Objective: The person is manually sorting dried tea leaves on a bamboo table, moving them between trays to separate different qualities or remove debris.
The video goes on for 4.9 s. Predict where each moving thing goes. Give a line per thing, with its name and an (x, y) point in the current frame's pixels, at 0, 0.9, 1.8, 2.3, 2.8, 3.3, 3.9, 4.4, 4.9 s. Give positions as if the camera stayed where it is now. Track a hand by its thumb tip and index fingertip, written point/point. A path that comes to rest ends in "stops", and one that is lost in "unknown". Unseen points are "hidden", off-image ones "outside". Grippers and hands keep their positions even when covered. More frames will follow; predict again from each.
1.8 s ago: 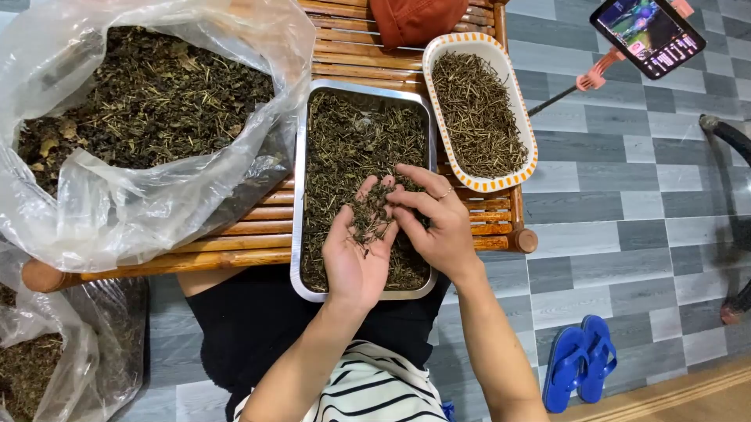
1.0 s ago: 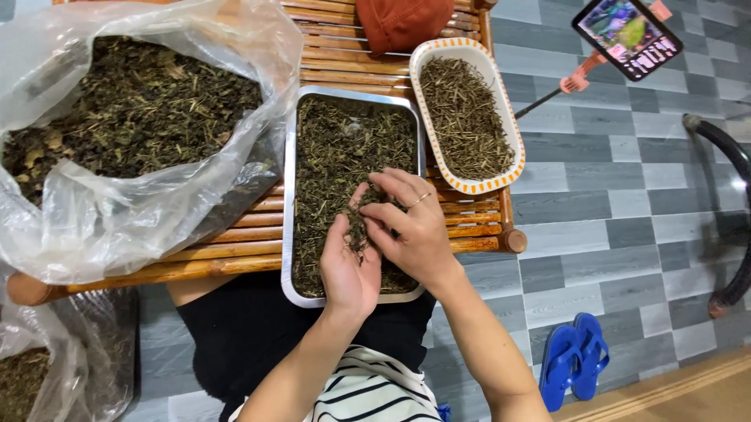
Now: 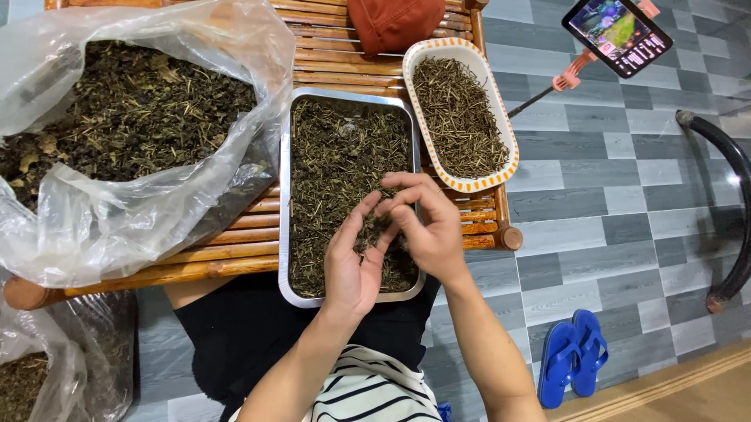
handful of dried tea leaves: hidden hidden (361, 213) (356, 224) (359, 237) (367, 238) hidden hidden hidden
left hand: (356, 211)/(374, 193) (339, 224)/(358, 174) (332, 217)/(331, 168) (318, 206)/(350, 183) (337, 208)/(357, 187) (355, 218)/(380, 206) (398, 231)/(367, 173) (351, 224)/(347, 180) (337, 222)/(337, 180)
right hand: (393, 204)/(390, 209) (474, 144)/(474, 125) (349, 212)/(355, 202) (329, 222)/(330, 214) (351, 228)/(343, 225) (377, 212)/(361, 202) unknown

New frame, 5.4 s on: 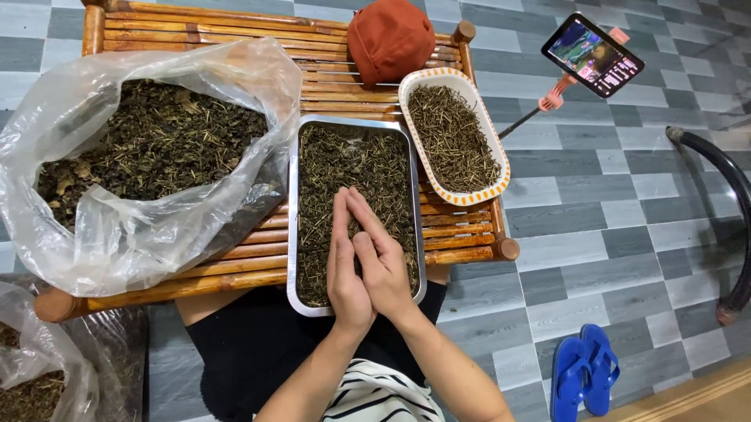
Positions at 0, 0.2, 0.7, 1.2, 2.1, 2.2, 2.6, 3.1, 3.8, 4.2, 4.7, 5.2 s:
handful of dried tea leaves: hidden hidden hidden (362, 232) (365, 231) (367, 234) (367, 243) (374, 243) (376, 241) (369, 241) (364, 242) (361, 246)
left hand: (341, 236)/(334, 196) (349, 238)/(346, 201) (334, 226)/(357, 207) (332, 220)/(353, 200) (331, 224)/(354, 200) (335, 225)/(358, 199) (343, 227)/(362, 209) (349, 222)/(367, 211) (355, 227)/(373, 206) (342, 229)/(359, 210) (340, 227)/(355, 208) (334, 226)/(348, 209)
right hand: (377, 217)/(370, 190) (362, 213)/(355, 185) (349, 219)/(343, 189) (387, 203)/(360, 180) (375, 232)/(376, 194) (382, 216)/(377, 189) (361, 216)/(352, 218) (377, 213)/(367, 214) (464, 159)/(465, 159) (364, 245)/(365, 207) (374, 214)/(371, 189) (361, 230)/(360, 195)

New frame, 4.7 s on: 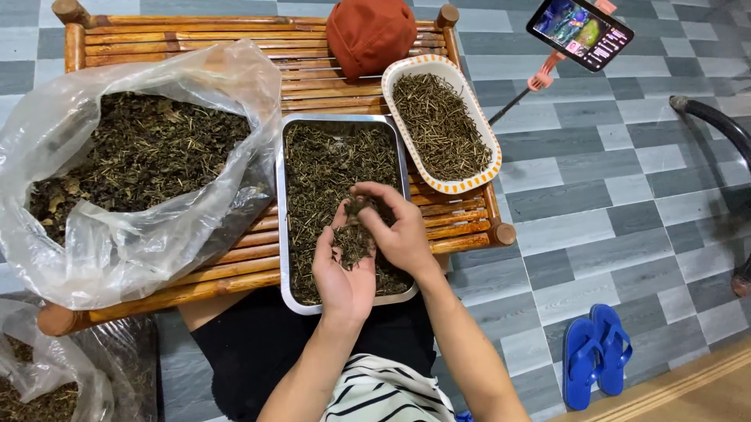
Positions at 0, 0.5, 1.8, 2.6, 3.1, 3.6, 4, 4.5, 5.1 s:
left hand: (327, 223)/(342, 203) (322, 222)/(336, 205) (313, 224)/(334, 203) (313, 228)/(334, 201) (313, 224)/(333, 203) (319, 225)/(339, 197) (318, 209)/(335, 212) (324, 230)/(346, 200) (338, 227)/(339, 182)
right hand: (361, 208)/(356, 183) (348, 225)/(344, 189) (390, 243)/(352, 259) (387, 250)/(365, 278) (392, 248)/(377, 272) (369, 244)/(369, 242) (360, 247)/(356, 245) (371, 226)/(371, 233) (371, 265)/(371, 200)

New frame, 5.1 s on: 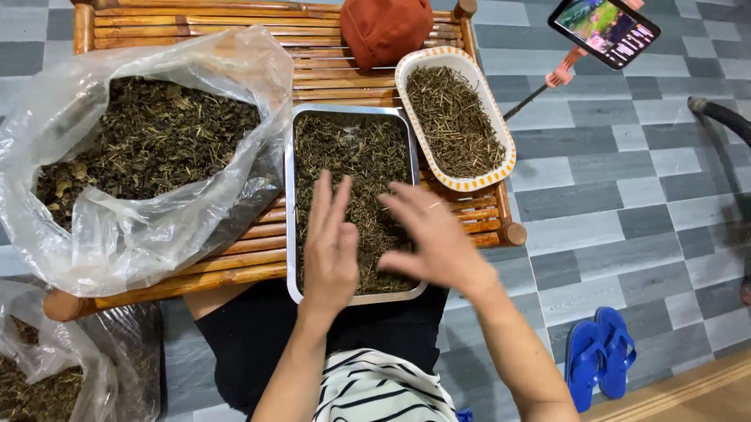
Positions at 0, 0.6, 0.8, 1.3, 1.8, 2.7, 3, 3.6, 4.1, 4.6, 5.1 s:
handful of dried tea leaves: hidden hidden (362, 215) (367, 219) (368, 230) (362, 227) (362, 228) (358, 229) (359, 232) stops
left hand: (349, 224)/(351, 178) (344, 225)/(353, 181) (321, 222)/(336, 179) (321, 221)/(350, 190) (331, 217)/(351, 194) (328, 217)/(347, 189) (328, 218)/(346, 190) (324, 217)/(341, 189) (323, 210)/(344, 189) (329, 216)/(346, 191) (334, 220)/(351, 195)
right hand: (379, 262)/(382, 197) (352, 238)/(362, 205) (352, 226)/(359, 204) (356, 195)/(350, 194) (410, 183)/(377, 196) (452, 207)/(399, 163) (452, 209)/(397, 165) (431, 212)/(370, 213) (434, 206)/(380, 215) (424, 217)/(394, 246) (379, 209)/(361, 210)

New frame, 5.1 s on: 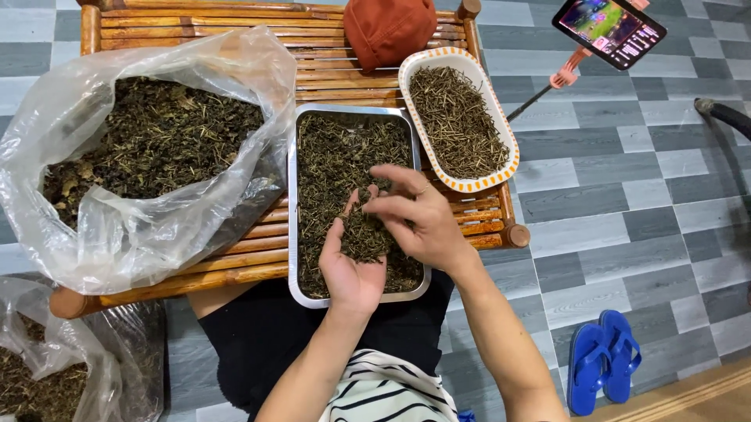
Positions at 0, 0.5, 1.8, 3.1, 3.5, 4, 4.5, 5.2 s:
left hand: (337, 217)/(354, 192) (335, 214)/(352, 193) (343, 217)/(362, 192) (338, 217)/(356, 191) (334, 218)/(351, 193) (328, 200)/(357, 197) (337, 220)/(355, 197) (338, 226)/(354, 201)
right hand: (381, 206)/(363, 208) (381, 207)/(367, 188) (390, 201)/(395, 200) (394, 233)/(382, 251) (397, 249)/(385, 264) (390, 252)/(370, 266) (387, 258)/(370, 274) (383, 259)/(373, 270)

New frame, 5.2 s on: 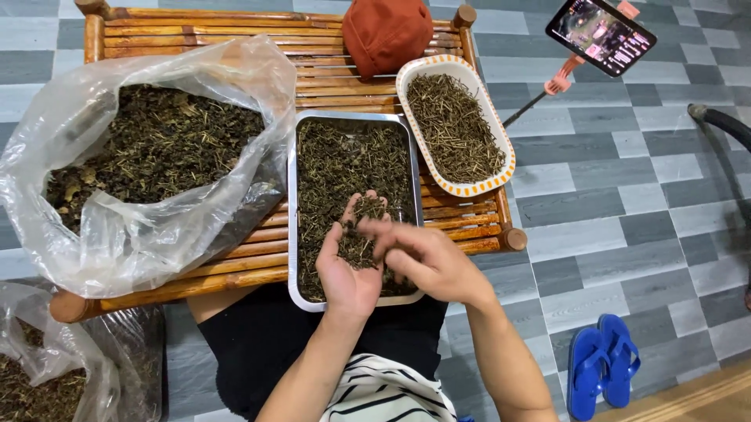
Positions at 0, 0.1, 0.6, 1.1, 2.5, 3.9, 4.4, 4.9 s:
left hand: (335, 228)/(351, 204) (334, 223)/(351, 201) (332, 216)/(350, 194) (340, 218)/(359, 196) (335, 218)/(357, 193) (353, 226)/(373, 202) (357, 225)/(381, 205) (368, 88)/(381, 128)
right hand: (381, 260)/(371, 271) (379, 261)/(373, 275) (385, 266)/(376, 273) (362, 209)/(358, 211) (482, 146)/(477, 145) (388, 259)/(389, 256) (388, 260)/(393, 253) (446, 175)/(451, 175)

